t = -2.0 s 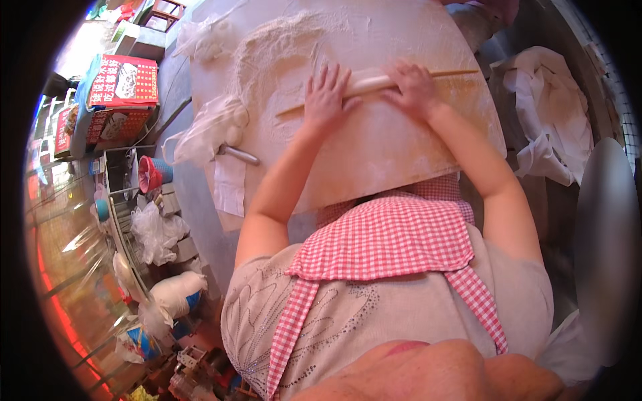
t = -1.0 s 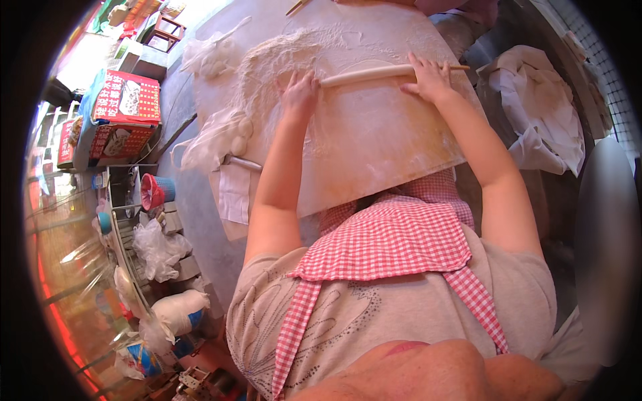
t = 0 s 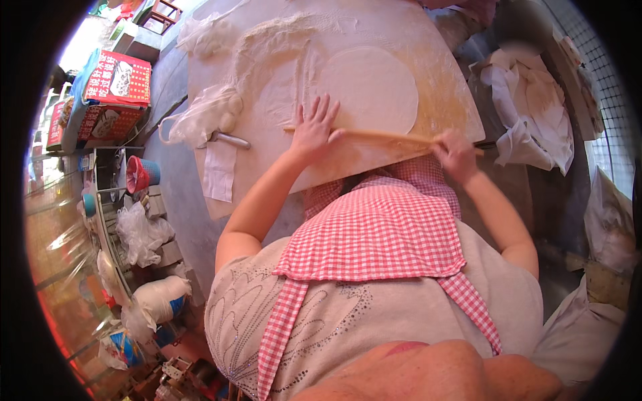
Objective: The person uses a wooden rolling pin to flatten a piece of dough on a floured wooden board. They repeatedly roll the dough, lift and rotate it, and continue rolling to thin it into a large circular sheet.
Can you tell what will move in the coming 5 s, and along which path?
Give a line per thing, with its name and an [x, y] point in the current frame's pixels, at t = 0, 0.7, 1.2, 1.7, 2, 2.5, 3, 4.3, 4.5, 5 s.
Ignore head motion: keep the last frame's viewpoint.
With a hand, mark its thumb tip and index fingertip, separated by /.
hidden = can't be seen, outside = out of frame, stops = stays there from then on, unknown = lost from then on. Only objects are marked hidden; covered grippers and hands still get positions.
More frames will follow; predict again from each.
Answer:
long wooden rolling pin: [383, 137] [366, 133] [385, 72] [382, 86] [383, 95] [386, 96] stops
round sheet of dough: [367, 93] [367, 93] [367, 93] [370, 93] [391, 88] stops
left hand: [343, 130]/[334, 102] [324, 132]/[309, 104] [322, 94]/[306, 90] [335, 90]/[328, 91] [344, 68]/[351, 64] [252, 118]/[292, 87] [295, 114]/[291, 86] [267, 112]/[266, 121] stops
right hand: [433, 146]/[440, 142] [421, 153]/[425, 147] [417, 122]/[418, 105] [408, 142]/[411, 124] [397, 141]/[398, 131] [401, 139]/[402, 133] [404, 136]/[404, 131] [404, 134]/[403, 131] [404, 134]/[403, 131] [405, 139]/[406, 141]

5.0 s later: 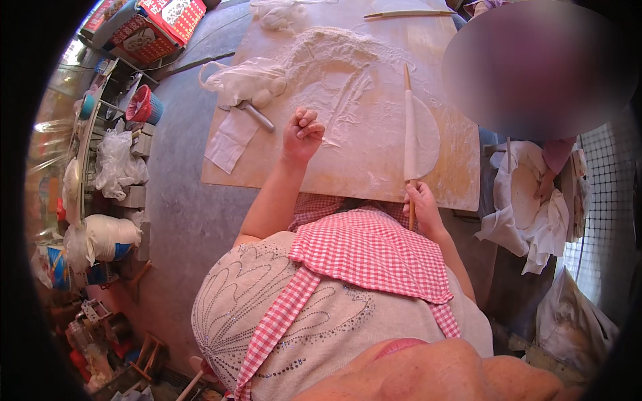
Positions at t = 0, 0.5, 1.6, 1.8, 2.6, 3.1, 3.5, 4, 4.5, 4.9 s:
long wooden rolling pin: [410, 144] [428, 143] [394, 149] [396, 106] [395, 157] [394, 150] [398, 126] [398, 145] [405, 107] [383, 179]
round sheet of dough: [419, 136] [427, 134] [393, 154] [398, 113] [399, 140] [398, 137] [397, 123] [395, 143] [402, 105] [394, 135]
left hand: [300, 109]/[296, 115] [303, 109]/[298, 116] [353, 123]/[359, 105] [354, 92]/[349, 80] [372, 173]/[377, 142] [382, 149]/[380, 122] [374, 133]/[379, 110] [365, 115]/[367, 98] [353, 85]/[352, 74] [332, 150]/[340, 137]
right hand: [409, 186]/[408, 187] [422, 185]/[422, 183] [442, 207]/[442, 207] [450, 145]/[458, 146] [400, 182]/[414, 156] [399, 157]/[415, 137] [403, 138]/[414, 121] [432, 122]/[442, 111] [426, 136]/[449, 109] [427, 202]/[433, 194]

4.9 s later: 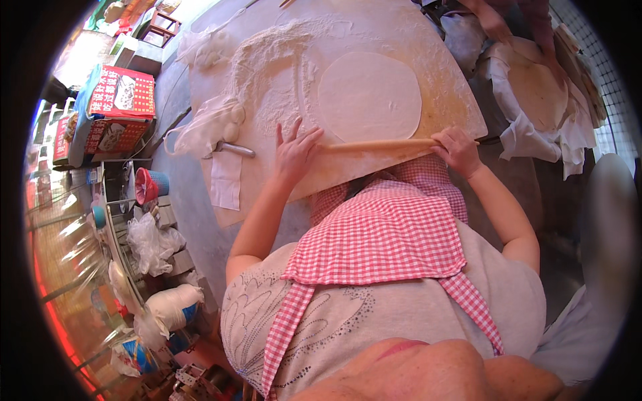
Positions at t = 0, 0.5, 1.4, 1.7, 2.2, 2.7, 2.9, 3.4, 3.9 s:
long wooden rolling pin: [379, 145] [371, 145] [379, 126] [343, 66] [367, 99] [377, 137] [371, 117] [360, 90] [363, 100]
round sheet of dough: [369, 97] [369, 97] [371, 127] [345, 69] [362, 87] [369, 98] [366, 102] [353, 90] [360, 101]
left hand: [317, 143]/[318, 127] [329, 126]/[315, 101] [319, 106]/[320, 87] [286, 80]/[277, 70] [345, 119]/[335, 92] [372, 157]/[366, 130] [353, 122]/[343, 97] [335, 107]/[330, 86] [312, 81]/[306, 66]
right hand: [434, 147]/[436, 135] [423, 162]/[426, 155] [431, 164]/[426, 165] [404, 76]/[415, 70] [390, 110]/[390, 81] [377, 163]/[376, 131] [371, 130]/[377, 97] [368, 101]/[370, 82] [384, 50]/[395, 38]

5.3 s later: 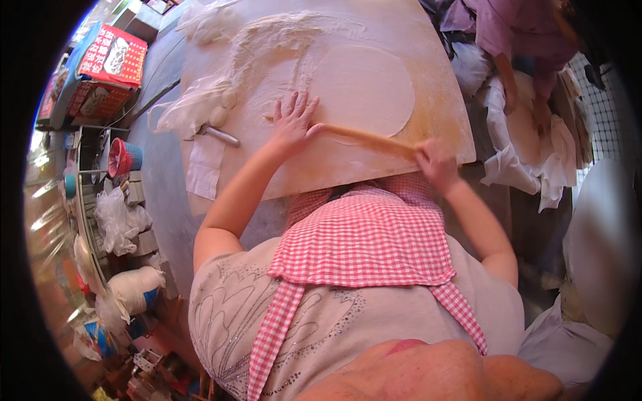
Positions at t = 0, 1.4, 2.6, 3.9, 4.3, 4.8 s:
long wooden rolling pin: [361, 137] [375, 88] [386, 120] [371, 143] [372, 100] [373, 120]
round sheet of dough: [362, 92] [355, 90] [381, 124] [370, 107] [371, 91] [372, 114]
left hand: [323, 121]/[314, 94] [313, 90]/[302, 88] [331, 79]/[333, 60] [377, 160]/[374, 131] [352, 106]/[348, 82] [341, 131]/[347, 112]
right hand: [417, 154]/[421, 148] [401, 144]/[402, 126] [435, 175]/[428, 176] [375, 164]/[382, 133] [386, 110]/[396, 85] [401, 125]/[403, 114]

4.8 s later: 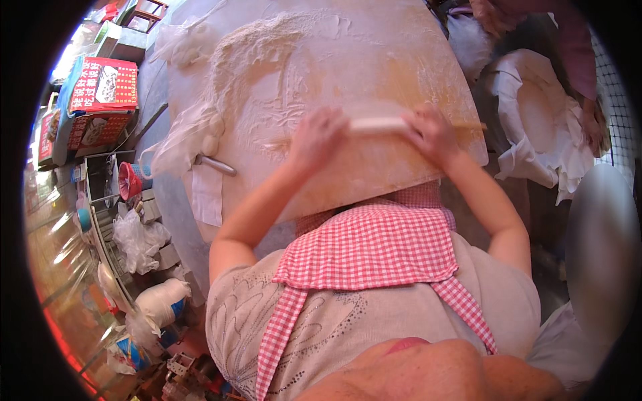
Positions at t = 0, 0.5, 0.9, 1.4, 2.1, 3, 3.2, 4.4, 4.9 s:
long wooden rolling pin: [375, 124] [362, 49] [367, 84] [377, 142] [390, 145] [385, 110] [391, 98] [366, 92] [376, 132]
round sheet of dough: [373, 120] [359, 50] [368, 78] [370, 113] [370, 113] [370, 113] [369, 114] [364, 84] [369, 111]
left hand: [342, 139]/[346, 118] [303, 43]/[299, 36] [302, 84]/[298, 70] [325, 110]/[326, 91] [345, 162]/[336, 128] [318, 119]/[300, 103] [333, 107]/[323, 105] [312, 102]/[302, 94] [368, 156]/[358, 123]
right hand: [406, 128]/[407, 115] [398, 39]/[422, 18] [422, 109]/[435, 68] [435, 163]/[440, 156] [460, 149]/[463, 144] [434, 166]/[435, 154] [427, 157]/[427, 137] [442, 97]/[454, 90] [392, 159]/[398, 125]

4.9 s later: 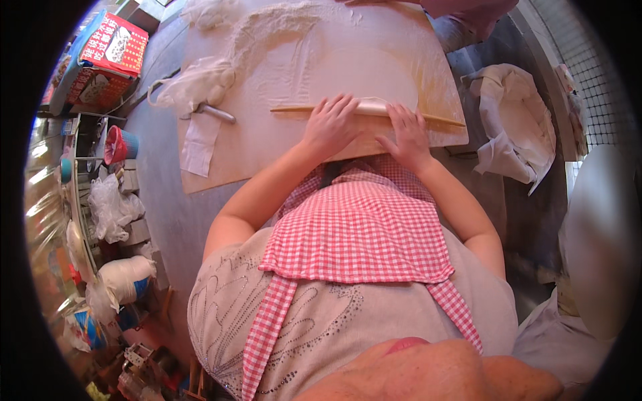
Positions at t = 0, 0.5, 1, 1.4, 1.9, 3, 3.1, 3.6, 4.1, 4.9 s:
long wooden rolling pin: [368, 109] [367, 99] [364, 66] [376, 91] [372, 58] [385, 108] [390, 106] [382, 132] [352, 111] [402, 101]
round sheet of dough: [365, 84] [365, 81] [360, 61] [376, 88] [370, 56] [370, 85] [370, 85] [370, 85] [370, 85] [402, 94]
left hand: [359, 130]/[353, 99] [356, 103]/[348, 76] [337, 79]/[336, 59] [333, 68]/[331, 55] [309, 49]/[307, 41] [331, 101]/[323, 73] [341, 99]/[334, 71] [325, 121]/[321, 93] [311, 101]/[300, 78] [352, 71]/[353, 51]
right hand: [380, 136]/[388, 104] [381, 109]/[391, 83] [382, 76]/[386, 61] [411, 65]/[421, 53] [407, 80]/[425, 51] [432, 131]/[434, 124] [444, 123]/[444, 115] [439, 157]/[440, 144] [408, 158]/[406, 143] [420, 164]/[413, 156]

